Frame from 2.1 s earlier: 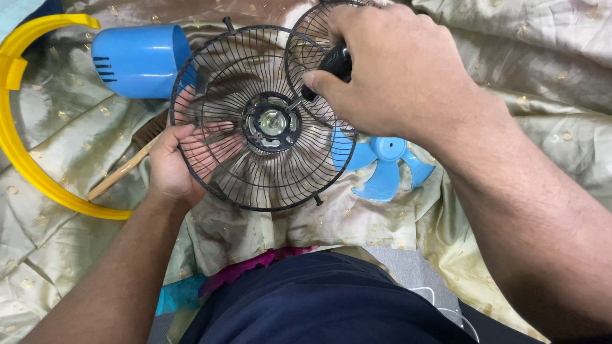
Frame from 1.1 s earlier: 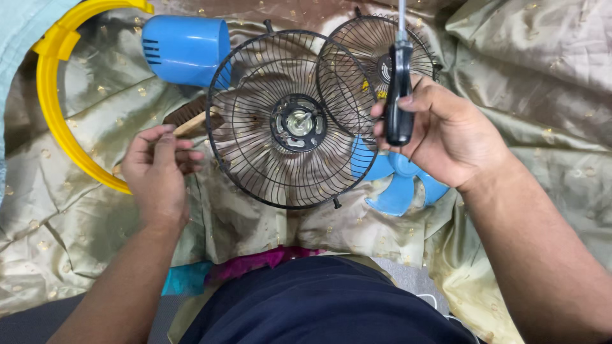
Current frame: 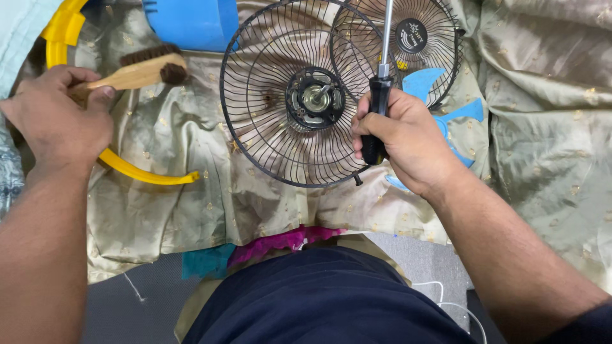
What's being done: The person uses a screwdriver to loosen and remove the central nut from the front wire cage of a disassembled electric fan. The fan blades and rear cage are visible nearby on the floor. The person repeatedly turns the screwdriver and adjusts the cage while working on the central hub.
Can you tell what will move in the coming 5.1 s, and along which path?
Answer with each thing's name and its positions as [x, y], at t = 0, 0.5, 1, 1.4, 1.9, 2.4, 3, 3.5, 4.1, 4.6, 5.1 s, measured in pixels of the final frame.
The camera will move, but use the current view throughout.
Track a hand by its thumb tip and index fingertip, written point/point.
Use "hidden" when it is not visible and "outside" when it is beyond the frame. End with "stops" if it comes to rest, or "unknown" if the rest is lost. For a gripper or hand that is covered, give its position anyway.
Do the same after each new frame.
black-handled screwdriver: [381, 86] [377, 88] [393, 87] [436, 103] [403, 119] [415, 96] [375, 85] [405, 93] [428, 124] [423, 127] [410, 130]
black wire fan cage with motor hub: [314, 97] [314, 97] [314, 97] [313, 97] [310, 91] [306, 84] [237, 17] [299, 67] [352, 75] [341, 86] [332, 91]
wooden brush with brown bristles: [129, 76] [129, 78] [151, 83] [159, 96] [159, 96] [159, 96] [159, 96] [159, 96] [159, 96] [159, 96] [175, 78]
left hand: [104, 96]/[92, 86] [130, 111]/[121, 99] [157, 131]/[149, 106] [252, 165]/[248, 127] [223, 120]/[210, 101] [242, 128]/[233, 86] [172, 49]/[176, 15] [233, 112]/[221, 66] [298, 187]/[299, 151] [267, 174]/[274, 166] [179, 90]/[159, 63]
right hand: [357, 121]/[359, 114] [355, 126]/[358, 117] [366, 124]/[371, 115] [398, 118]/[416, 128] [374, 132]/[379, 128] [379, 107]/[379, 107] [351, 93]/[355, 97] [410, 78]/[374, 98] [405, 132]/[405, 118] [399, 138]/[400, 125] [384, 139]/[385, 125]

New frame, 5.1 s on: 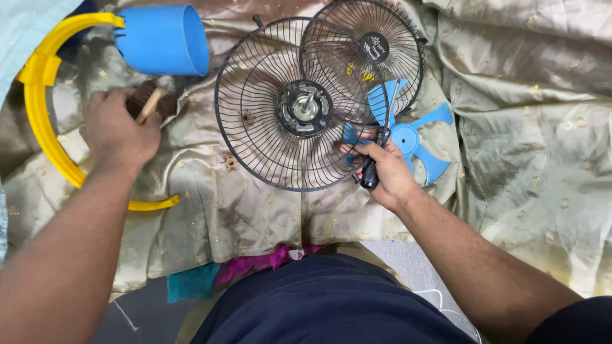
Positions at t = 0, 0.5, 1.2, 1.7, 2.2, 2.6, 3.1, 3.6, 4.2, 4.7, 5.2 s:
black-handled screwdriver: [383, 136] [381, 131] [380, 134] [380, 135] [378, 136] [379, 135] [380, 135] [394, 130] [357, 95] [331, 100] [337, 82]
blue plastic motor cover: [163, 40] [163, 40] [147, 16] outside [136, 12] stops
yellow curved plastic bracket: [38, 115] [38, 115] [28, 97] [86, 141] [52, 97] stops
wooden brush with brown bristles: [146, 107] [162, 156] [169, 148] stops
left hand: [155, 116]/[132, 92] [181, 162]/[176, 130] [136, 27]/outside [95, 32]/outside [184, 126]/[166, 91] [163, 140]/[144, 115] [122, 117]/[112, 106] [140, 126]/[139, 120] [248, 111]/[247, 109] [302, 134]/[298, 121] [222, 129]/[214, 101]
right hand: [359, 146]/[360, 134] [361, 143]/[363, 136] [362, 146]/[363, 137] [361, 147]/[363, 138] [361, 147]/[364, 139] [361, 146]/[365, 137] [362, 145]/[366, 136] [377, 130]/[375, 136] [333, 118]/[335, 118] [313, 127]/[317, 137] [315, 99]/[320, 106]

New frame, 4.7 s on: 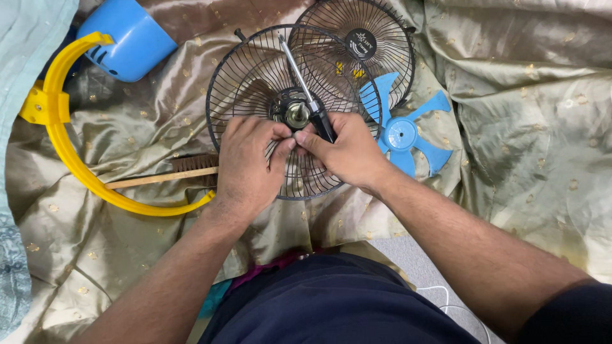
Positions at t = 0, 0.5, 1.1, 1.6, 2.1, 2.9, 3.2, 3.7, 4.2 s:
black-handled screwdriver: [314, 105] [320, 85] [315, 97] [300, 102] [324, 104] [333, 105] [337, 107] [335, 104] [324, 111]
left hand: [289, 142]/[283, 130] [211, 145]/[202, 119] [218, 146]/[236, 125] [220, 148]/[249, 130] [237, 165]/[260, 137] [250, 179]/[266, 142] [250, 181]/[268, 144] stops
right hand: [299, 134]/[304, 143] [300, 105]/[306, 111] [300, 123]/[305, 126] [296, 126]/[302, 125] [307, 135]/[311, 134] [315, 124]/[309, 121] [310, 127]/[312, 128] [306, 129]/[312, 127] [299, 141]/[302, 139]

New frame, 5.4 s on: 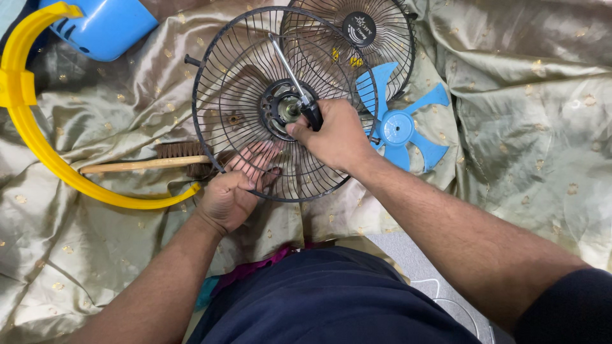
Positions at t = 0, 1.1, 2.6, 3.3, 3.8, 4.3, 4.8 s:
black-handled screwdriver: [305, 99] [311, 102] [298, 113] [288, 117] [294, 113] [334, 115] [386, 68]
black wire fan cage with motor hub: [288, 108] [292, 108] [297, 108] [299, 103] [297, 104] [297, 108] [290, 113]
left hand: [248, 182]/[264, 142] [254, 182]/[268, 143] [288, 154]/[284, 127] [288, 140]/[285, 123] [291, 137]/[289, 128] [294, 134]/[290, 129] [284, 138]/[277, 132]
right hand: [292, 129]/[305, 134] [299, 133]/[310, 135] [298, 130]/[310, 127] [301, 139]/[307, 128] [304, 133]/[310, 125] [337, 133]/[344, 128] [377, 91]/[388, 68]

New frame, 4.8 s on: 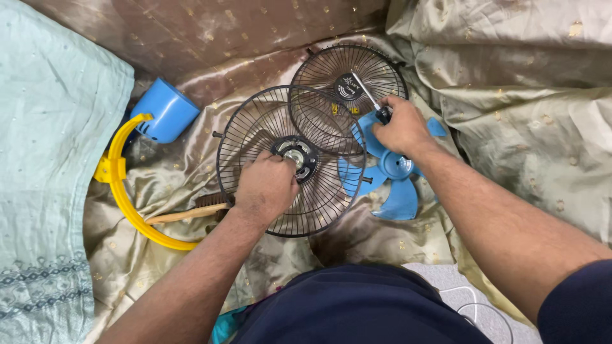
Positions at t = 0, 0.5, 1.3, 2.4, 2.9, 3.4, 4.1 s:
black-handled screwdriver: [377, 106] [375, 92] [419, 103] [394, 97] [407, 108] [399, 91] [386, 96]
black wire fan cage with logo cap: [349, 91] [345, 93] [347, 93] [327, 85] [329, 81] [315, 78] [312, 82]
right hand: [372, 127]/[379, 106] [369, 112]/[379, 110] [396, 111]/[405, 114] [388, 112]/[392, 92] [401, 99]/[394, 93] [378, 100]/[381, 95] [369, 111]/[373, 106]

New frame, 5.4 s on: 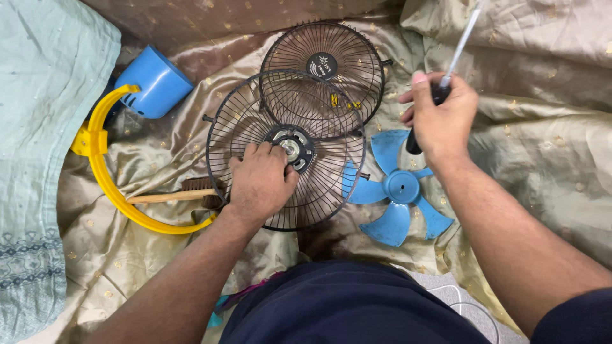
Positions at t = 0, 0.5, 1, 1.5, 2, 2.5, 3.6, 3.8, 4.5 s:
black-handled screwdriver: [441, 88] [326, 141] [328, 140] [330, 143] [331, 141] stops
left hand: [291, 172]/[278, 162] [293, 167]/[282, 159] [290, 173]/[285, 166] [290, 170]/[281, 166] [291, 180]/[279, 165] [282, 175]/[279, 163] [281, 177]/[279, 160] [282, 169]/[279, 158] [185, 147]/[187, 158]
right hand: [414, 76]/[416, 85] [306, 149]/[313, 145] [311, 151]/[319, 151] [312, 155]/[319, 151] [313, 154]/[321, 153] stops

